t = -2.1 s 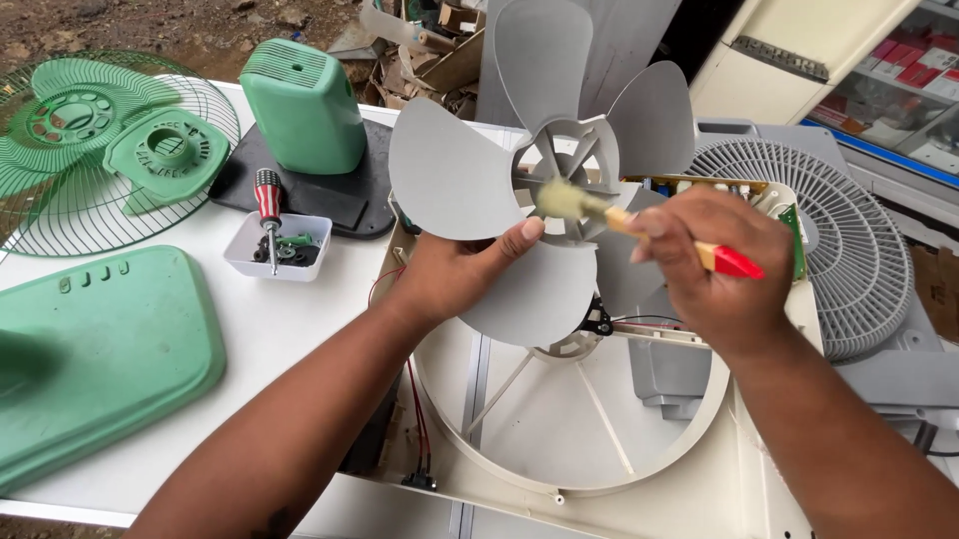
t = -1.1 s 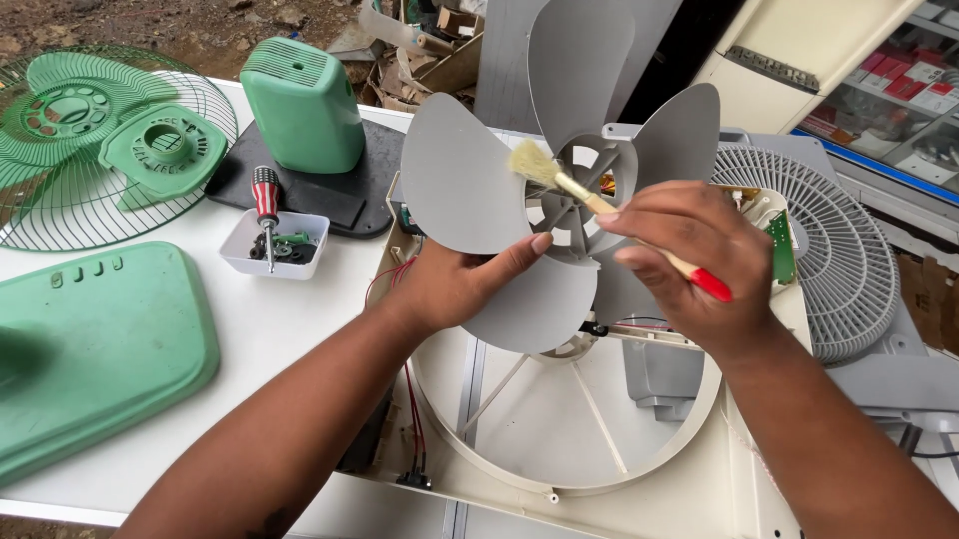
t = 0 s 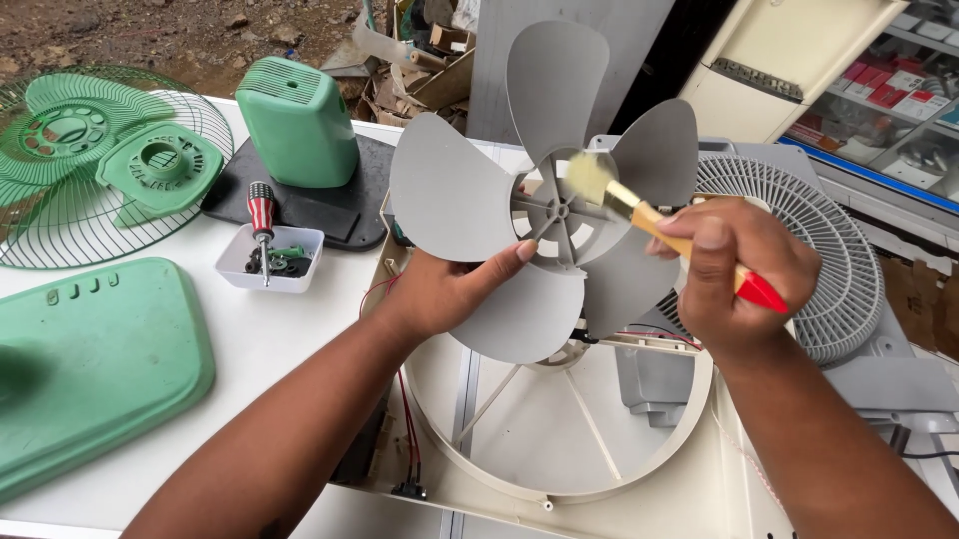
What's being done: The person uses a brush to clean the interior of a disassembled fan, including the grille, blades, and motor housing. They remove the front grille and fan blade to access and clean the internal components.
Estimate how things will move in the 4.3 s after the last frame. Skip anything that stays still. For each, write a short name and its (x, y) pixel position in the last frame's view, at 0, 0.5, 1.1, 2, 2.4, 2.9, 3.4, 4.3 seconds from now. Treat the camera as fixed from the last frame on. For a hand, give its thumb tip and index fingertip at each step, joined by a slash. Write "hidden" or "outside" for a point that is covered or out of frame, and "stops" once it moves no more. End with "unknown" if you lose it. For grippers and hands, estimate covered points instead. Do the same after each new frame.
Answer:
gray five-blade fan propeller: (557, 211) (555, 202) (559, 214) (563, 210) (567, 210) (580, 231) (559, 207) (574, 225)
wooden paintbrush with red tip: (674, 235) (671, 253) (660, 234) (619, 236) (640, 227) (670, 266) (639, 280) (709, 267)
left hand: (527, 243)/(517, 235) (550, 219)/(517, 213) (547, 247)/(520, 234) (559, 231)/(526, 220) (562, 228)/(529, 217) (544, 268)/(524, 267) (530, 243)/(520, 236) (534, 255)/(511, 257)
right hand: (708, 222)/(673, 228) (683, 245)/(667, 259) (668, 227)/(669, 250) (624, 249)/(609, 238) (678, 199)/(635, 217) (688, 202)/(657, 260) (646, 258)/(638, 286) (731, 214)/(696, 258)

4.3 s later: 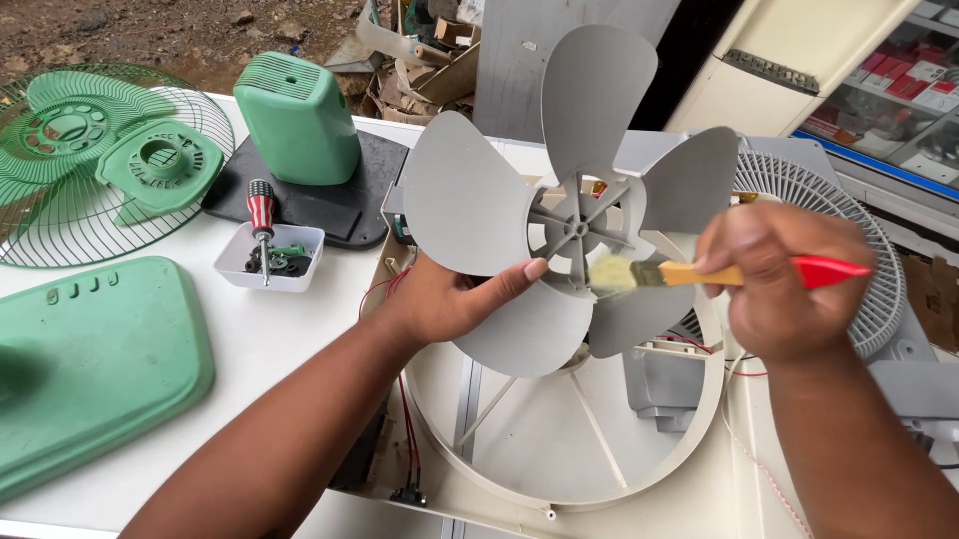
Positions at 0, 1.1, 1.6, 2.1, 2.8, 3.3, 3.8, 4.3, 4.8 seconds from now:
gray five-blade fan propeller: (578, 228) (515, 160) (503, 152) (501, 152) (506, 164) (513, 165) (546, 200) (557, 215) (514, 161)
wooden paintbrush with red tip: (722, 273) (761, 212) (728, 235) (713, 219) (684, 216) (658, 243) (616, 222) (610, 247) (668, 247)
left hand: (537, 259)/(513, 261) (470, 187)/(476, 194) (467, 185)/(460, 204) (469, 187)/(465, 179) (483, 197)/(478, 198) (489, 202)/(483, 206) (517, 231)/(508, 225) (520, 238)/(517, 224) (474, 193)/(469, 172)
right hand: (746, 217)/(708, 262) (826, 165)/(746, 207) (770, 195)/(722, 219) (730, 180)/(708, 213) (679, 194)/(682, 224) (655, 208)/(646, 232) (620, 245)/(624, 229) (634, 254)/(607, 249) (688, 235)/(664, 250)

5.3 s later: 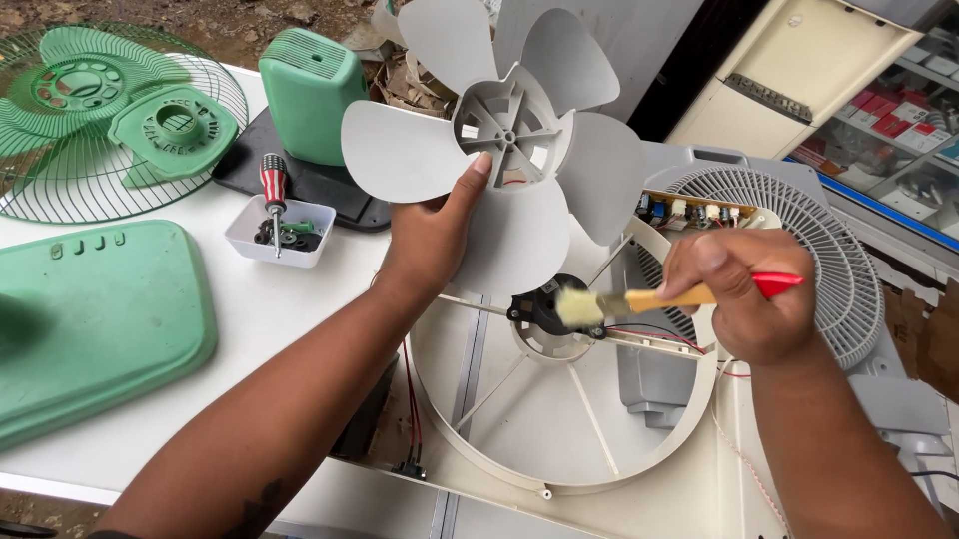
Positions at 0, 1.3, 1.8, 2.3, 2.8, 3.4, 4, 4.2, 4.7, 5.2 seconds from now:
gray five-blade fan propeller: (508, 138) (504, 144) (507, 148) (510, 147) (565, 197) (494, 131) (496, 138) stops
wooden paintbrush with red tip: (679, 296) (658, 295) (656, 290) (664, 279) (677, 265) (679, 277) (691, 316) (682, 263) (674, 274) (685, 290)
left hand: (481, 160)/(473, 153) (481, 163)/(476, 161) (484, 164)/(480, 163) (487, 164)/(482, 162) (530, 212)/(523, 196) (469, 154)/(469, 175) (474, 157)/(474, 161) (478, 158)/(480, 167) stops
right hand: (699, 251)/(666, 295) (643, 259)/(640, 303) (640, 259)/(664, 297) (654, 238)/(664, 277) (706, 236)/(670, 258) (707, 245)/(669, 274) (684, 253)/(678, 305) (706, 228)/(668, 258) (620, 262)/(628, 274) (565, 308)/(582, 238)

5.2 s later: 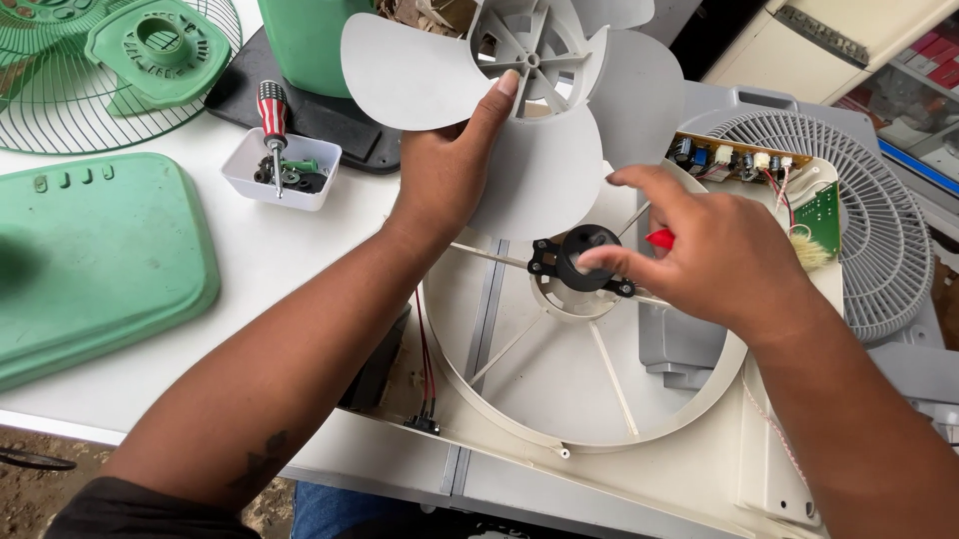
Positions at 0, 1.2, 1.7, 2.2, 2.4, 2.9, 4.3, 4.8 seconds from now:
wooden paintbrush with red tip: (734, 246) (752, 225) (737, 232) (731, 256) (734, 225) (686, 269) (716, 224) (739, 233)
left hand: (507, 79)/(506, 95) (516, 85)/(519, 106) (516, 85)/(512, 107) (517, 87)/(510, 112) (518, 86)/(514, 100) (504, 88)/(508, 100) (500, 84)/(477, 136) (493, 77)/(476, 119)
right hand: (596, 261)/(616, 183) (782, 169)/(730, 165) (893, 172)/(809, 206) (790, 168)/(746, 240) (801, 173)/(757, 220) (581, 270)/(588, 235) (686, 185)/(712, 232) (736, 191)/(705, 233)

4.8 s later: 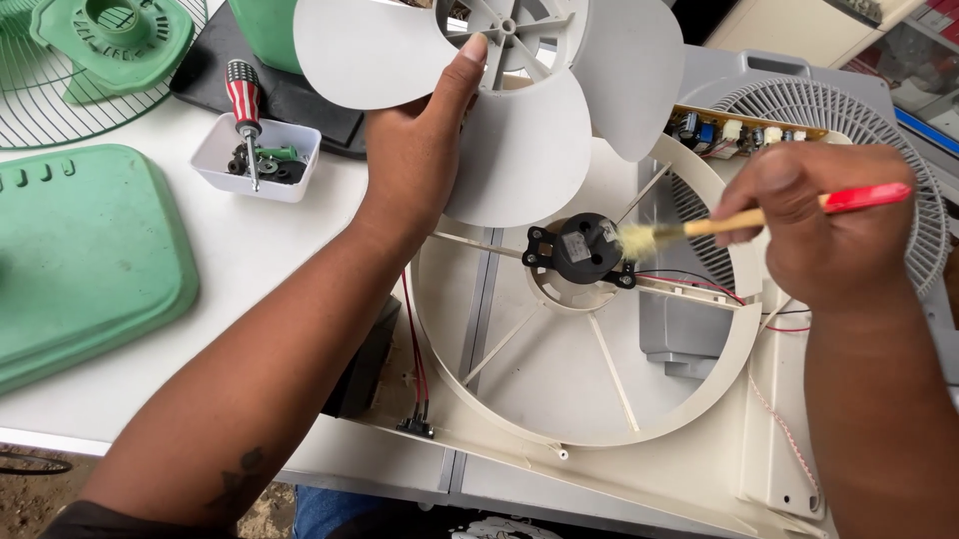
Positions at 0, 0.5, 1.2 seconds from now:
wooden paintbrush with red tip: (755, 219) (749, 211) (710, 231)
left hand: (477, 46)/(460, 95) (487, 50)/(475, 101) (496, 52)/(485, 84)
right hand: (754, 173)/(716, 217) (756, 186)/(693, 204) (695, 219)/(687, 272)

